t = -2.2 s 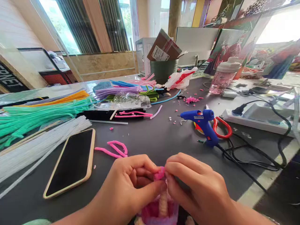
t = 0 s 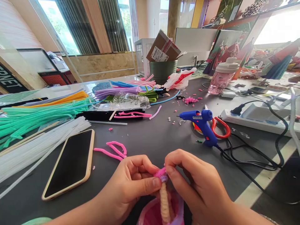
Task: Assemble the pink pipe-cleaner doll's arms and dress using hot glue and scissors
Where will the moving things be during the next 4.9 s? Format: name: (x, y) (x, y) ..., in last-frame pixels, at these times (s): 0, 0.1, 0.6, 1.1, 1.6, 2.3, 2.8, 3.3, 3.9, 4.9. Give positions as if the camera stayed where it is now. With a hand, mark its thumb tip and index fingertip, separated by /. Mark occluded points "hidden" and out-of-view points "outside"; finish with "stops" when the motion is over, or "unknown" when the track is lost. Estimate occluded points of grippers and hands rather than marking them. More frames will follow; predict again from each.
pink pipe-cleaner doll: (162, 212) (161, 212) (160, 208) (157, 208) (157, 208) (159, 215) (157, 217) (153, 217) (151, 211) (149, 217)
left hand: (166, 182)/(155, 179) (165, 181)/(155, 179) (164, 177)/(154, 174) (170, 177)/(161, 175) (168, 172)/(171, 174) (163, 171)/(164, 175) (163, 168)/(164, 172) (159, 171)/(159, 177) (164, 174)/(166, 188) (160, 171)/(160, 177)
right hand: (172, 165)/(171, 178) (171, 164)/(170, 177) (171, 163)/(171, 176) (168, 168)/(163, 171) (168, 166)/(166, 178) (177, 167)/(170, 177) (177, 174)/(168, 180) (173, 184)/(162, 177) (173, 179)/(165, 185) (166, 208)/(157, 199)

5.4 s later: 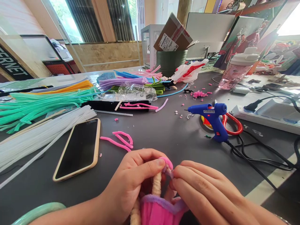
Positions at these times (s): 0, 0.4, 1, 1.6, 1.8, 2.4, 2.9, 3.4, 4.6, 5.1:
pink pipe-cleaner doll: (159, 207) (159, 202) (160, 188) (162, 190) (161, 189) (159, 184) (159, 185) stops
blue hot glue gun: (212, 116) (212, 116) (212, 116) (210, 118) (212, 118) (226, 128) (217, 140) (216, 140) (218, 140) (221, 114)
left hand: (172, 164)/(171, 170) (173, 162)/(170, 164) (170, 151)/(170, 150) (168, 159)/(167, 149) (165, 156)/(162, 150) (163, 149)/(160, 148) (161, 149)/(161, 149) (162, 151)/(160, 150) (160, 150)/(159, 150) (163, 151)/(161, 149)
right hand: (184, 220)/(169, 194) (194, 201)/(175, 186) (227, 131)/(243, 133) (208, 129)/(214, 133) (205, 125)/(206, 129) (211, 140)/(207, 147) (206, 154)/(209, 152) (205, 155)/(208, 152) (209, 156)/(209, 151) (207, 122)/(209, 129)

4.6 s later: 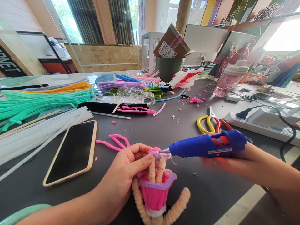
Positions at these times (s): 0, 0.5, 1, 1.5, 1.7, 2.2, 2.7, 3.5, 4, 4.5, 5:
pink pipe-cleaner doll: (156, 190) (155, 192) (155, 192) (154, 191) (154, 192) (154, 202) (153, 207) (154, 213) (156, 216) (156, 220) (158, 224)
blue hot glue gun: (212, 146) (214, 121) (205, 124) (207, 127) stops
left hand: (157, 154)/(156, 155) (160, 155)/(158, 154) (159, 156)/(157, 154) (160, 154)/(157, 154) (161, 156)/(157, 154) (164, 162)/(159, 160) (168, 165)/(159, 166) (173, 173)/(160, 173) (176, 181)/(163, 176) (177, 181)/(162, 180) (181, 194)/(166, 189)
right hand: (204, 161)/(204, 156) (203, 128)/(204, 135) (196, 132)/(201, 136) (218, 133)/(242, 141) (205, 152)/(217, 157) (180, 165)/(172, 172) (180, 162)/(176, 177) (178, 158)/(175, 172) (176, 160)/(175, 175) (176, 165)/(172, 180) (176, 170)/(173, 184)

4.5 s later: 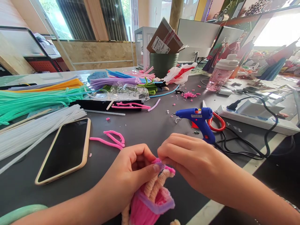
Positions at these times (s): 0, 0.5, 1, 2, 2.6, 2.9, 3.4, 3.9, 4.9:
pink pipe-cleaner doll: (148, 205) (149, 209) (153, 214) (151, 186) (149, 181) (146, 184) (153, 182) (154, 181) (140, 156)
left hand: (168, 168)/(155, 169) (172, 180)/(158, 177) (171, 175)/(167, 179) (156, 163)/(156, 187) (171, 187)/(150, 193) (160, 178)/(147, 190) (162, 175)/(156, 189) (161, 175)/(156, 184) (153, 161)/(150, 165)
right hand: (167, 154)/(164, 168) (167, 158)/(164, 172) (169, 165)/(168, 180) (164, 171)/(172, 167) (171, 188)/(175, 174) (165, 186)/(173, 174) (166, 199)/(177, 184) (163, 191)/(172, 182) (194, 131)/(207, 133)

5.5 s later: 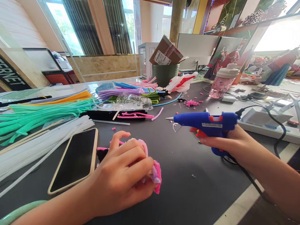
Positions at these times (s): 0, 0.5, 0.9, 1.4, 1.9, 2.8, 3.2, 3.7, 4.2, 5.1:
pink pipe-cleaner doll: (142, 166) (141, 164) (141, 164) (141, 165) (141, 165) (141, 166) (141, 166) (141, 167) (143, 172) (145, 176)
blue hot glue gun: (210, 124) (220, 154) (215, 156) (213, 155) (213, 155) (206, 132) (196, 132) stops
left hand: (152, 168)/(151, 173) (153, 166)/(152, 171) (153, 166)/(151, 171) (154, 167)/(152, 172) (153, 167)/(151, 171) (152, 169)/(149, 175) (155, 171)/(149, 177) (151, 167)/(149, 174) (155, 171)/(150, 180) (156, 171)/(150, 184)
right hand: (197, 138)/(193, 134) (225, 179)/(204, 174) (220, 183)/(205, 178) (215, 178)/(203, 175) (221, 181)/(203, 176) (192, 142)/(197, 146) (185, 142)/(195, 146) (199, 150)/(213, 149) (168, 180)/(164, 186) (168, 174)/(165, 186)

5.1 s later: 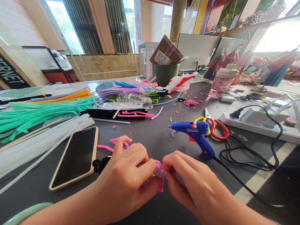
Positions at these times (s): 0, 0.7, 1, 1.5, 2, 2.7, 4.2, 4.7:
pink pipe-cleaner doll: (145, 172) (144, 168) (144, 168) (137, 163) (138, 164) (139, 165) (147, 174) (143, 177)
left hand: (156, 167)/(150, 180) (155, 170)/(153, 175) (156, 173)/(154, 175) (153, 178)/(154, 178) (154, 181)/(155, 186) (157, 184)/(160, 187) (156, 173)/(149, 176) (150, 177)/(148, 181)
right hand: (168, 170)/(165, 181) (170, 171)/(167, 179) (171, 171)/(173, 180) (168, 183)/(164, 183) (166, 191)/(167, 189) (158, 195)/(168, 187) (161, 179)/(156, 172) (163, 170)/(158, 160)

